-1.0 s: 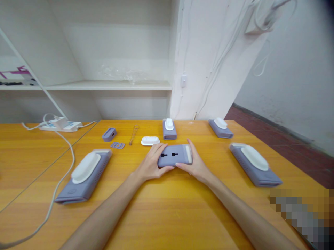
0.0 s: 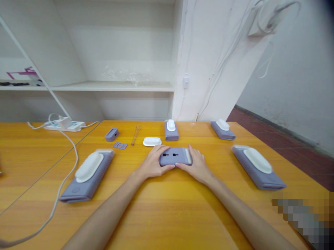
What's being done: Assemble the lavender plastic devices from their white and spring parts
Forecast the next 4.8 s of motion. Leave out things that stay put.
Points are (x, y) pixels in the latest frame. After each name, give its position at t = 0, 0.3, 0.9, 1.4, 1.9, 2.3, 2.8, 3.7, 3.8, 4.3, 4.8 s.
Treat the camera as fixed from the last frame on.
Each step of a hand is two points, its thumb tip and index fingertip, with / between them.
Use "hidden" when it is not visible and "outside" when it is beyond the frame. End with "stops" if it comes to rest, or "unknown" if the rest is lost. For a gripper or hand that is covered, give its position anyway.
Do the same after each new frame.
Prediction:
white oval brush part: (152, 142) (152, 142) (153, 142) (154, 144) (171, 150) (170, 150) stops
left hand: (174, 167)/(172, 147) (171, 158)/(169, 146) (148, 145)/(151, 138) (154, 148)/(151, 146) (167, 157)/(168, 149) (165, 155)/(165, 144) (170, 158)/(160, 142) (168, 155)/(159, 147) (169, 155)/(159, 147) (168, 161)/(161, 148) (167, 158)/(161, 146)
right hand: (178, 163)/(187, 144) (178, 164)/(186, 143) (179, 164)/(183, 147) (179, 165)/(180, 150) (179, 164)/(182, 145) (179, 169)/(179, 147) (180, 164)/(183, 145) (180, 166)/(178, 150) (179, 167)/(178, 150) (182, 164)/(183, 146) (182, 165)/(182, 147)

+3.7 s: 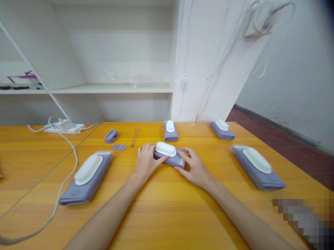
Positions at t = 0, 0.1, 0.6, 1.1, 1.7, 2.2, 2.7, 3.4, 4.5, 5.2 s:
clear plastic cap: (183, 162) (183, 162) (184, 159) (184, 159) (186, 158) (186, 159) (186, 159) hidden (186, 157) (185, 150)
metal coil spring: (136, 138) (136, 138) (136, 138) (136, 138) (136, 138) (136, 138) (136, 138) (189, 147) (197, 156) (191, 163)
flat lavender slotted plate: (120, 147) (120, 147) (120, 147) (120, 147) (120, 147) (120, 147) (120, 147) (120, 147) (125, 145) (140, 144)
left hand: (167, 156)/(158, 148) (168, 157)/(158, 148) (167, 162)/(160, 149) (166, 159)/(160, 147) (166, 156)/(160, 149) (149, 143)/(147, 149) (145, 147)/(141, 145) (169, 169)/(175, 165) (146, 147)/(140, 144) (140, 148)/(142, 144)
right hand: (179, 167)/(177, 151) (178, 168)/(177, 151) (181, 165)/(182, 147) (181, 166)/(181, 148) (181, 165)/(182, 146) (182, 163)/(181, 150) (181, 163)/(181, 151) (180, 163)/(176, 152) (195, 152)/(196, 146) (177, 166)/(170, 155)

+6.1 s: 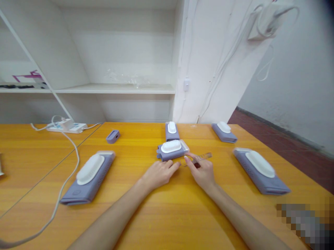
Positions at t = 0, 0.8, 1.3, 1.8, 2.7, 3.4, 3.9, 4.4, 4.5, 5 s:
metal coil spring: (198, 159) (197, 158) (195, 163) (194, 166) (195, 167) (195, 166) (193, 163) (193, 162) (194, 161) (193, 164)
left hand: (170, 169)/(178, 164) (171, 163)/(176, 159) (172, 163)/(176, 157) (173, 161)/(174, 157) (175, 160)/(171, 157) (174, 159)/(173, 155) (177, 163)/(176, 154) stops
right hand: (187, 159)/(186, 154) (184, 157)/(183, 156) (181, 162)/(180, 157) (180, 163)/(179, 157) (180, 164)/(179, 158) stops

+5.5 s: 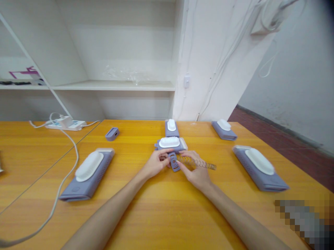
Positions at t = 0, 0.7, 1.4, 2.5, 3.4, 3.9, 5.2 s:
metal coil spring: (197, 162) (190, 165) (195, 161) (196, 159) (196, 158) (194, 159) (191, 174)

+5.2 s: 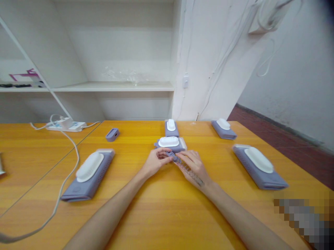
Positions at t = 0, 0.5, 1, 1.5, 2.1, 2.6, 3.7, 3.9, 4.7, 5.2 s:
metal coil spring: (190, 173) (187, 162) (189, 159) (185, 156) (182, 157) (182, 151) (176, 160) (179, 156) (182, 149) (179, 155)
left hand: (175, 159)/(172, 152) (175, 161)/(174, 154) (176, 162)/(176, 155) (175, 160)/(176, 153) (176, 163)/(177, 153) (176, 160)/(177, 152) (176, 162)/(178, 153) (176, 162)/(177, 152) (173, 161)/(173, 157) (166, 151)/(169, 150)
right hand: (179, 163)/(175, 156) (175, 165)/(174, 157) (175, 164)/(175, 158) (176, 165)/(175, 157) (176, 164)/(177, 159) (176, 163)/(177, 158) (179, 161)/(177, 153) (179, 161)/(176, 153) (188, 159)/(179, 151) (188, 157)/(185, 159)

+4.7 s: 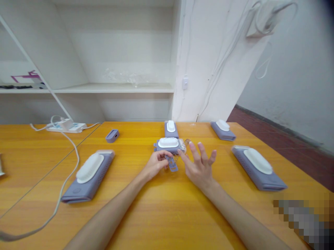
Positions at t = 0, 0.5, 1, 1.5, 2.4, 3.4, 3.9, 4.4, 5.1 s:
metal coil spring: (181, 150) (179, 156) (184, 149) (185, 149) (187, 149) (200, 145) (198, 145) (194, 148) (186, 157)
flat lavender slotted plate: (172, 163) (168, 159) (177, 138) (179, 139) (181, 136) (206, 133) (208, 134) (202, 137) (193, 148)
hollow lavender end cap: (113, 136) (113, 136) (113, 136) (112, 136) (133, 138) (171, 155) (172, 158) (178, 165) (177, 165)
left hand: (172, 162)/(173, 158) (166, 152)/(169, 151) (143, 139)/(142, 141) (130, 135)/(124, 133) (137, 141)/(132, 138) (165, 149)/(171, 149) (179, 165)/(176, 153) (183, 173)/(178, 161) (182, 173)/(178, 161)
right hand: (187, 160)/(178, 152) (188, 158)/(184, 160) (188, 156)/(186, 146) (189, 156)/(187, 146) (187, 155)/(188, 147) (191, 149)/(195, 142) (190, 152)/(195, 141) (186, 157)/(189, 145) (180, 163)/(182, 159)

